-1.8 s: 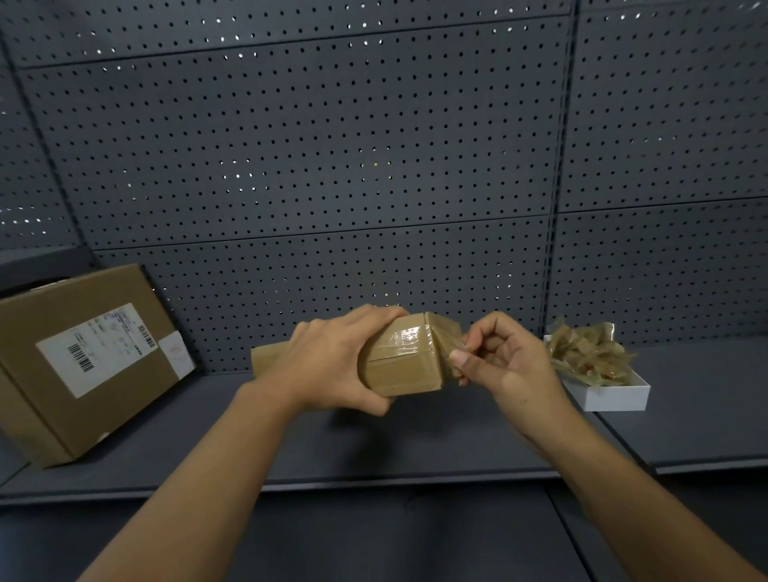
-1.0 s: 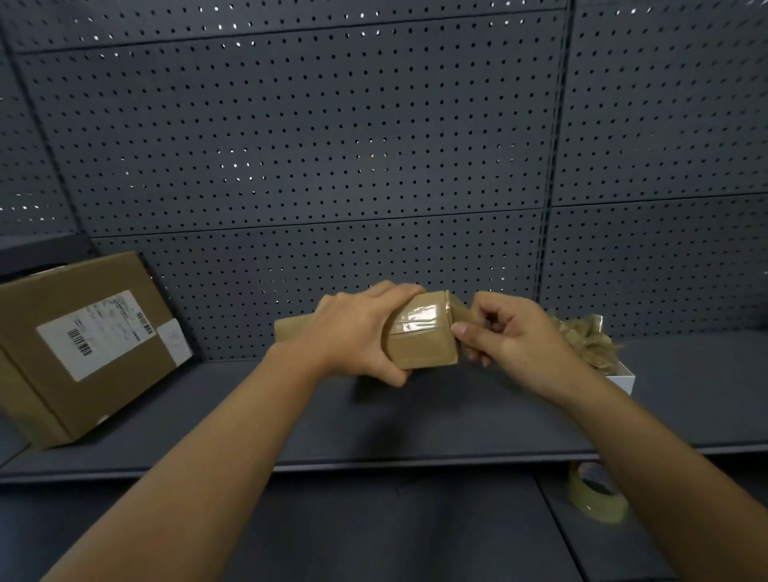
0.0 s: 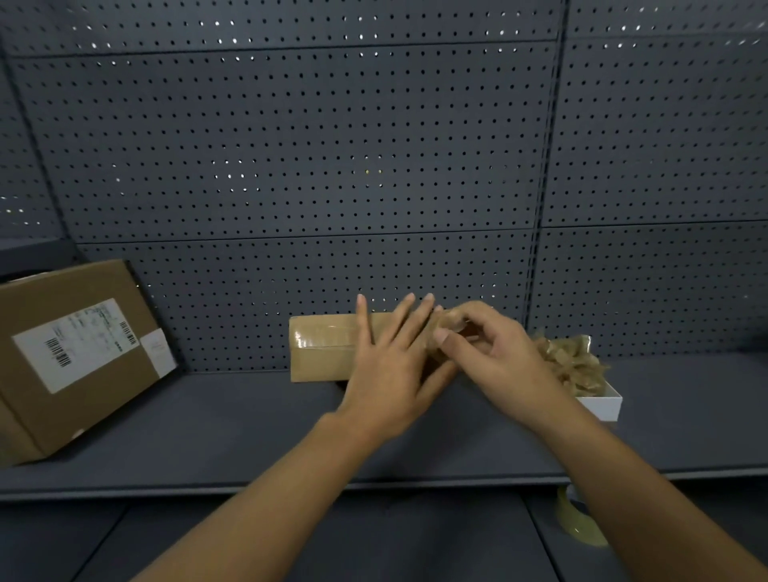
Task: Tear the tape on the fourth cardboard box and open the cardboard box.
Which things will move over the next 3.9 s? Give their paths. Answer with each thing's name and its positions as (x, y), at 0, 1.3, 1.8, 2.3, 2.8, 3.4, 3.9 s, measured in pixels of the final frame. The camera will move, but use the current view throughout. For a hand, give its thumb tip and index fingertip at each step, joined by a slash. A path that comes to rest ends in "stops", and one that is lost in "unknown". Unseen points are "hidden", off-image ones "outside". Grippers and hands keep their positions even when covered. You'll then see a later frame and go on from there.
flat brown cardboard box with two labels: (366, 348) (368, 329) (392, 336) (406, 333) (413, 327) (426, 323) (421, 324)
strip of brown packing tape: (444, 326) (372, 308) (320, 320) (317, 290) (278, 313) (381, 320) (354, 302)
left hand: (450, 352)/(439, 308) (352, 305)/(364, 281) (287, 318)/(302, 317) (300, 282)/(324, 309) (284, 315)/(304, 304) (392, 337)/(353, 275) (353, 293)/(376, 289)
right hand: (438, 334)/(438, 338) (404, 354)/(415, 272) (444, 362)/(454, 291) (366, 372)/(415, 272) (386, 366)/(420, 282) (406, 333)/(418, 264) (391, 347)/(417, 272)

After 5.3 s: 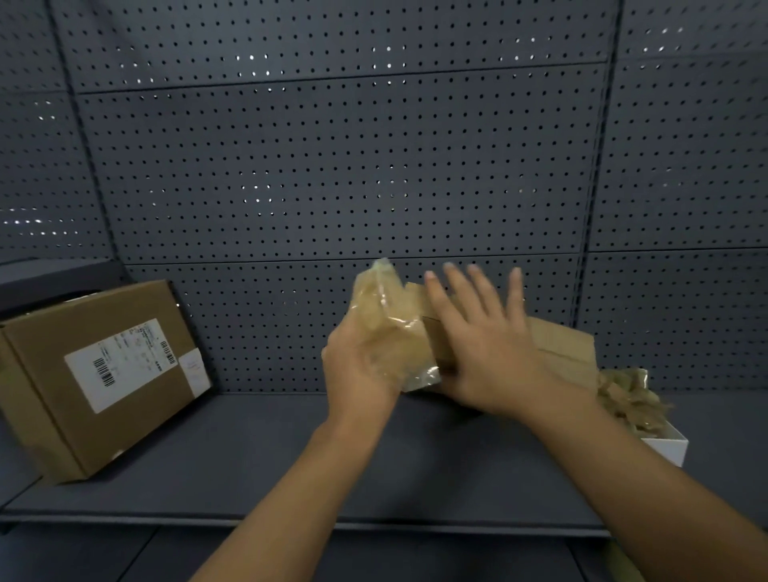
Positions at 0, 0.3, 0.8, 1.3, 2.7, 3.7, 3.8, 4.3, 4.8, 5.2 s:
flat brown cardboard box with two labels: (498, 348) (519, 357) (510, 364) (505, 348) (460, 350) (385, 368) (388, 367) (393, 355) stops
strip of brown packing tape: (391, 326) (409, 321) (344, 312) (360, 311) (337, 320) (496, 309) (521, 288) (472, 316) (453, 253) (475, 285)
left hand: (402, 325)/(404, 317) (405, 330)/(404, 330) (391, 314)/(392, 314) (384, 311)/(397, 311) (372, 350)/(349, 342) (459, 320)/(475, 291) (454, 321)/(478, 294) (459, 311)/(464, 308) (457, 305)/(466, 298) (457, 296)/(448, 270)
right hand: (421, 375)/(439, 275) (406, 376)/(428, 294) (403, 380)/(432, 301) (437, 365)/(474, 281) (454, 381)/(487, 298) (456, 383)/(468, 317) (488, 348)/(496, 293) (500, 283)/(480, 279) (464, 260)/(453, 263) (467, 296)/(470, 299)

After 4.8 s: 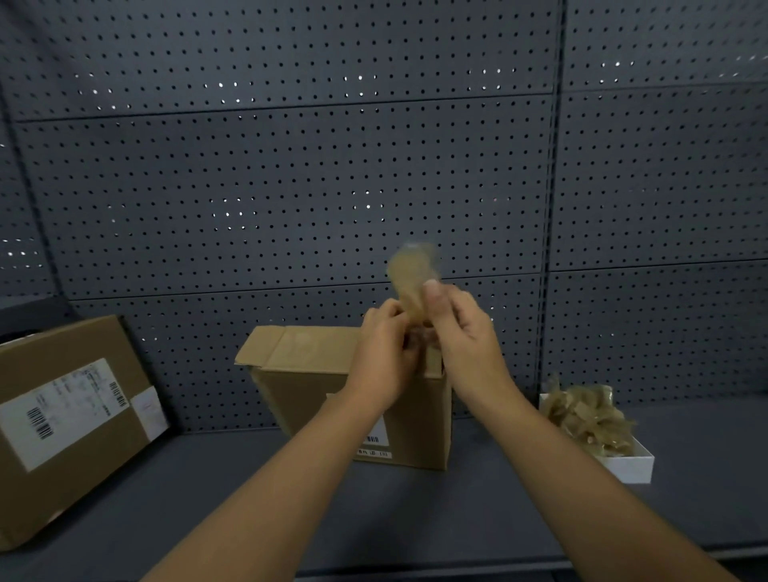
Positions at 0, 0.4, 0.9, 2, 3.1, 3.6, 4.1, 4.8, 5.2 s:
flat brown cardboard box with two labels: (354, 394) (354, 394) (354, 394) (355, 382) (341, 395) (339, 405) (333, 421) (321, 442) (319, 440)
strip of brown packing tape: (413, 282) (437, 313) (434, 321) (569, 405) hidden hidden hidden hidden hidden
left hand: (421, 333)/(430, 326) (420, 325)/(410, 297) (432, 337)/(423, 302) (460, 382)/(436, 313) (427, 422)/(420, 322) (416, 450)/(412, 350) (414, 457)/(413, 372) (385, 482)/(366, 394) (377, 474)/(358, 390)
right hand: (422, 291)/(412, 294) (431, 324)/(432, 328) (424, 329)/(425, 339) (559, 412)/(584, 421) (422, 416)/(436, 382) (442, 383)/(449, 433) (411, 428)/(430, 402) (452, 435)/(438, 443) (447, 435)/(442, 434)

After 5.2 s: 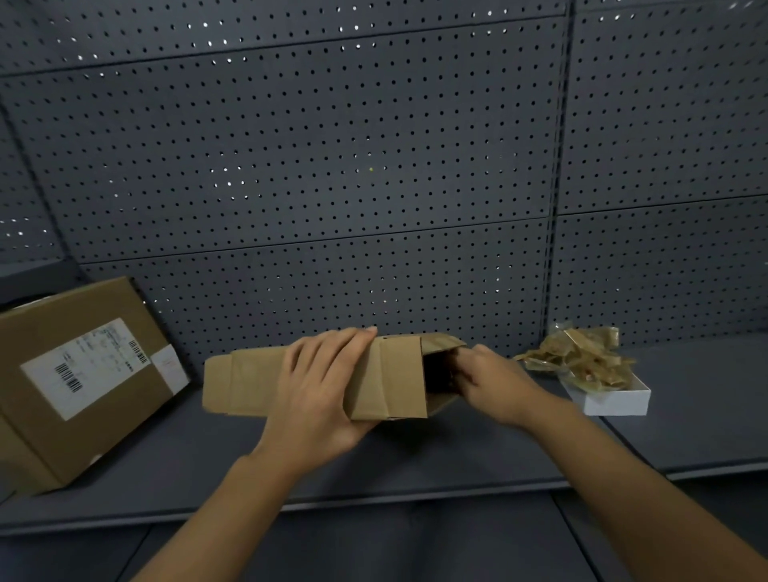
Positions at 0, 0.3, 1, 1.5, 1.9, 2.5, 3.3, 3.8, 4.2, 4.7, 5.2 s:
flat brown cardboard box with two labels: (334, 380) (331, 387) (384, 421) (412, 425) (407, 421) (409, 429) (390, 436) (406, 443) (401, 442) (396, 443) (395, 435)
left hand: (390, 408)/(369, 333) (388, 416)/(369, 341) (425, 470)/(452, 388) (496, 490)/(489, 405) (343, 409)/(322, 381) (327, 364)/(325, 371) (335, 368)/(337, 370) (403, 408)/(371, 380) (387, 400)/(374, 395) (440, 527)/(432, 432) (395, 482)/(428, 421)
right hand: (456, 375)/(451, 375) (449, 378)/(461, 392) (449, 374)/(463, 381) (443, 383)/(461, 365) (441, 384)/(463, 367) (443, 396)/(457, 366) (426, 406)/(450, 393) (432, 419)/(437, 387) (429, 419)/(436, 389) (439, 413)/(438, 397) (482, 392)/(469, 399)

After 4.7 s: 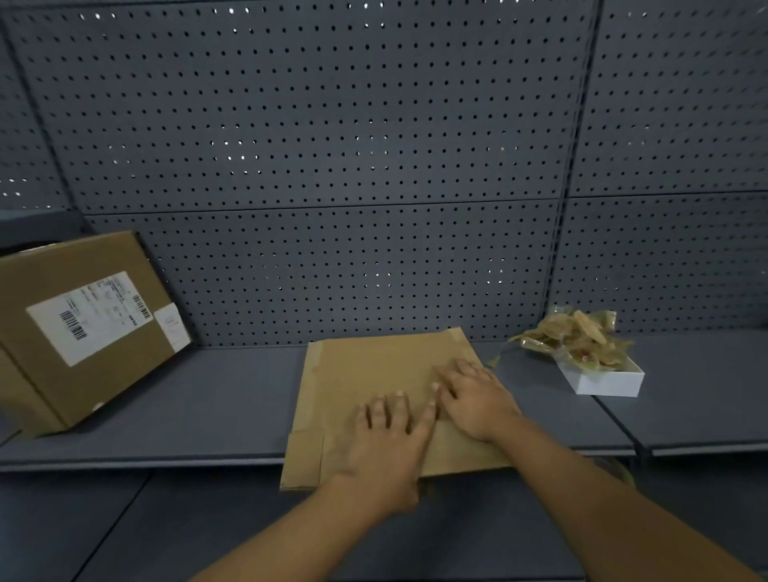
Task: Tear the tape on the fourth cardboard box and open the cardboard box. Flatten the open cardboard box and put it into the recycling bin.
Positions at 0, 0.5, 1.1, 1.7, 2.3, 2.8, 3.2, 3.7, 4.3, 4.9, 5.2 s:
flat brown cardboard box with two labels: (394, 408) (394, 399) (382, 295) (427, 366) (603, 382) outside outside outside outside outside outside
left hand: (433, 487)/(430, 399) (393, 442)/(428, 387) (311, 300)/(312, 294) (355, 319)/(326, 304) (513, 304)/(478, 278) outside/(751, 348) outside outside outside outside outside
right hand: (438, 383)/(437, 369) (482, 363)/(469, 369) (471, 295)/(474, 283) (509, 320)/(508, 317) outside outside outside outside outside outside outside

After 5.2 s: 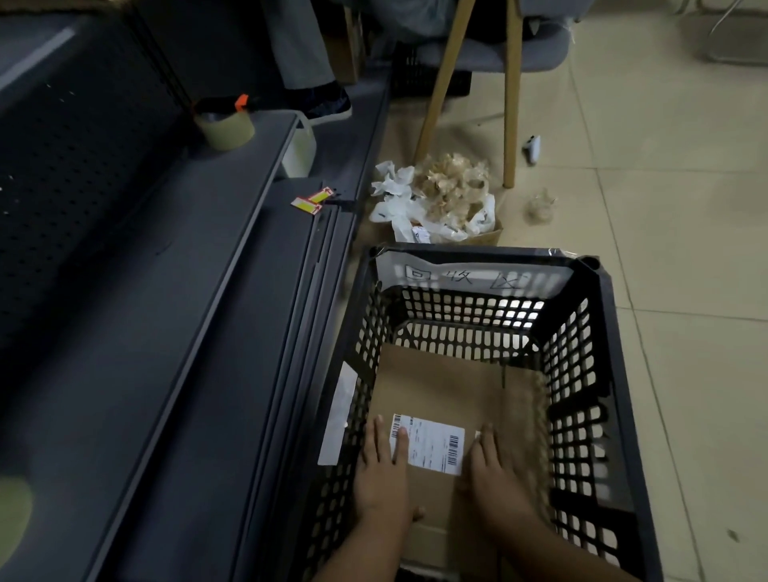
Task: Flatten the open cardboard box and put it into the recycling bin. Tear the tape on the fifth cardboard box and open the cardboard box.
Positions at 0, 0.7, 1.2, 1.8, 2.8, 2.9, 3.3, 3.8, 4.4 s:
flat brown cardboard box with two labels: (450, 452) (455, 463) (466, 482) (466, 482) hidden hidden hidden hidden hidden
left hand: (425, 501)/(399, 421) (403, 471)/(401, 422) (388, 453)/(385, 435) outside/(26, 505) unknown
right hand: (475, 468)/(481, 424) (489, 473)/(482, 443) (474, 430)/(477, 413) (331, 451)/(324, 383) unknown

